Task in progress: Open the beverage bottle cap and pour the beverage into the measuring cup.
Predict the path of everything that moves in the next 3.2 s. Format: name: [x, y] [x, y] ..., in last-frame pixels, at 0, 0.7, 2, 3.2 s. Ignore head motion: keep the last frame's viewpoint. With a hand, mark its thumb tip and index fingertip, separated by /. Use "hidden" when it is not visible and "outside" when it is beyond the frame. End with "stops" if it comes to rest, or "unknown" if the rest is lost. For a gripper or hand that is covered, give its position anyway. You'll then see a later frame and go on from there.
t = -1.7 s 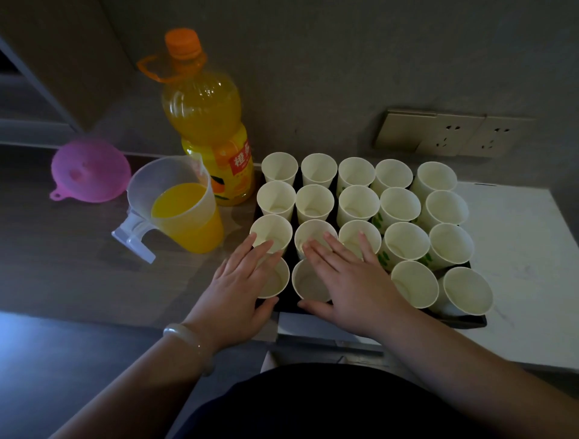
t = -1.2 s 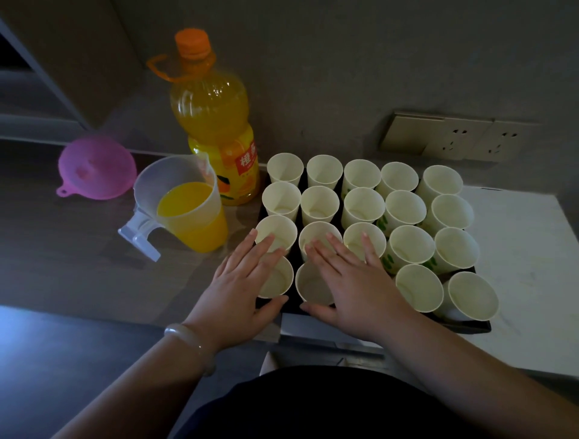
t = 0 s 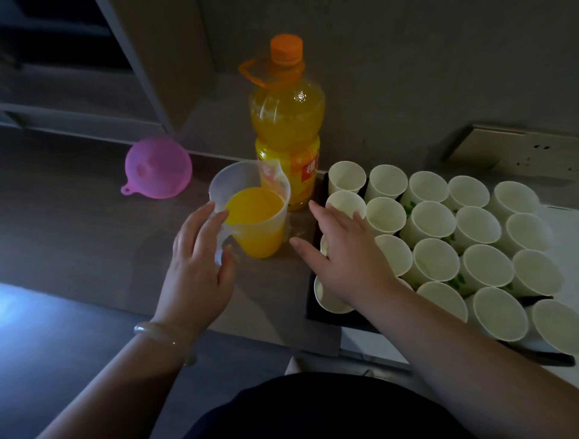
clear plastic measuring cup: [252, 210] [252, 210] [250, 204] [244, 193]
left hand: [231, 248]/[224, 210] [227, 226]/[207, 194] [215, 229]/[209, 191] [210, 216]/[206, 188]
right hand: [295, 236]/[309, 199] [315, 176]/[338, 142] [263, 127]/[313, 77] [261, 67]/[274, 70]

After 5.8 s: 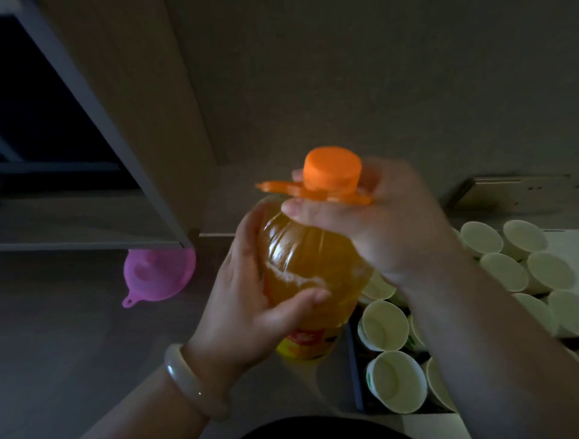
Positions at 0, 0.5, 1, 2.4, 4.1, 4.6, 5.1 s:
large orange juice bottle: hidden [295, 310] [292, 310] [302, 323] stops
orange bottle cap: hidden [308, 251] [299, 257] [295, 260] hidden hidden [301, 260]

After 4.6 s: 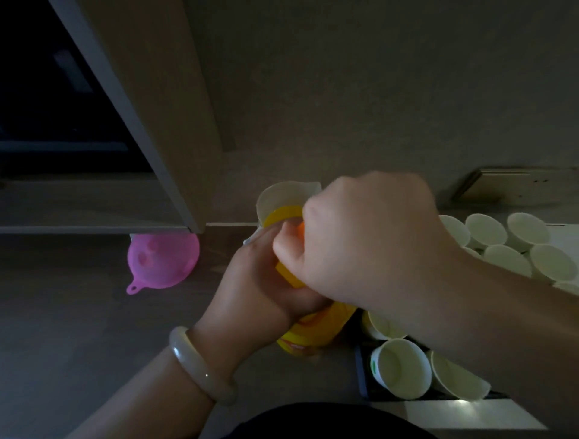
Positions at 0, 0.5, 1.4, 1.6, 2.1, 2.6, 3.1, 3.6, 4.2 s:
large orange juice bottle: [318, 299] [318, 301] [318, 297] [319, 297] [307, 321] [307, 321] [307, 321] [307, 321] [311, 308]
orange bottle cap: hidden [316, 243] [338, 226] [406, 192] [402, 276] [357, 310] [342, 310] [333, 295] [272, 279]

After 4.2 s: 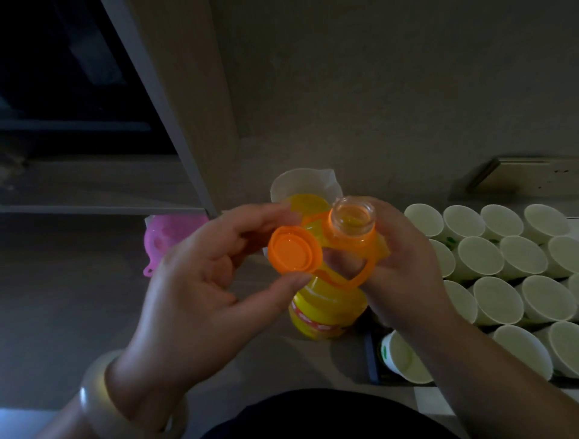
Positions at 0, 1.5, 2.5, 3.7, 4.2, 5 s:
large orange juice bottle: [335, 276] [342, 282] [367, 274] [368, 265] [433, 202] [347, 245]
orange bottle cap: [295, 251] [284, 317] hidden hidden hidden hidden
left hand: [305, 271]/[290, 200] [289, 326]/[292, 297] [404, 308]/[334, 202] [401, 299]/[383, 200] [468, 248]/[467, 48] [383, 233]/[320, 128]
right hand: [327, 249]/[333, 206] [348, 248]/[344, 215] [348, 314]/[394, 219] [335, 308]/[383, 226] [348, 275]/[403, 173] [292, 288]/[329, 217]

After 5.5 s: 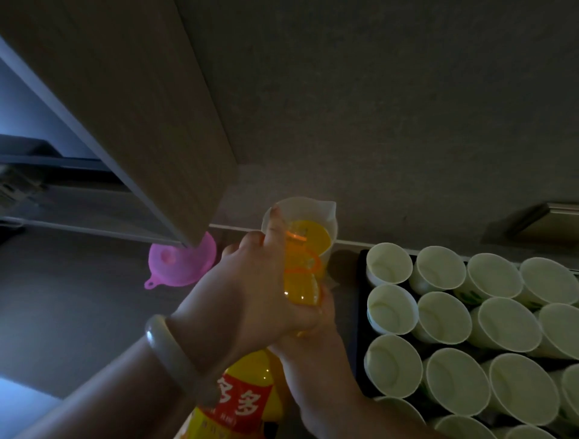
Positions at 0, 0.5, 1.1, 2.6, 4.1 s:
large orange juice bottle: [262, 337] [247, 348] [241, 358] [239, 362] [230, 351]
left hand: [327, 309]/[287, 195] [321, 310]/[284, 198] [318, 312]/[291, 215] [324, 308]/[291, 209] [319, 307]/[291, 204]
right hand: [240, 331]/[298, 263] [248, 315]/[303, 271] [242, 318]/[288, 278] [248, 314]/[288, 287] [238, 319]/[274, 279]

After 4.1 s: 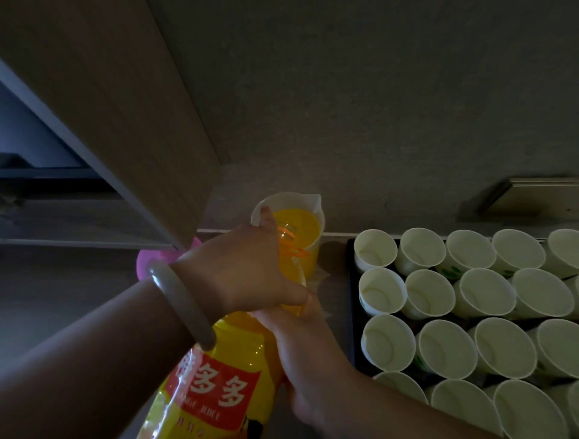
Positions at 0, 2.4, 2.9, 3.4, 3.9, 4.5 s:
large orange juice bottle: [233, 342] hidden hidden [293, 320] [309, 317] [306, 317]

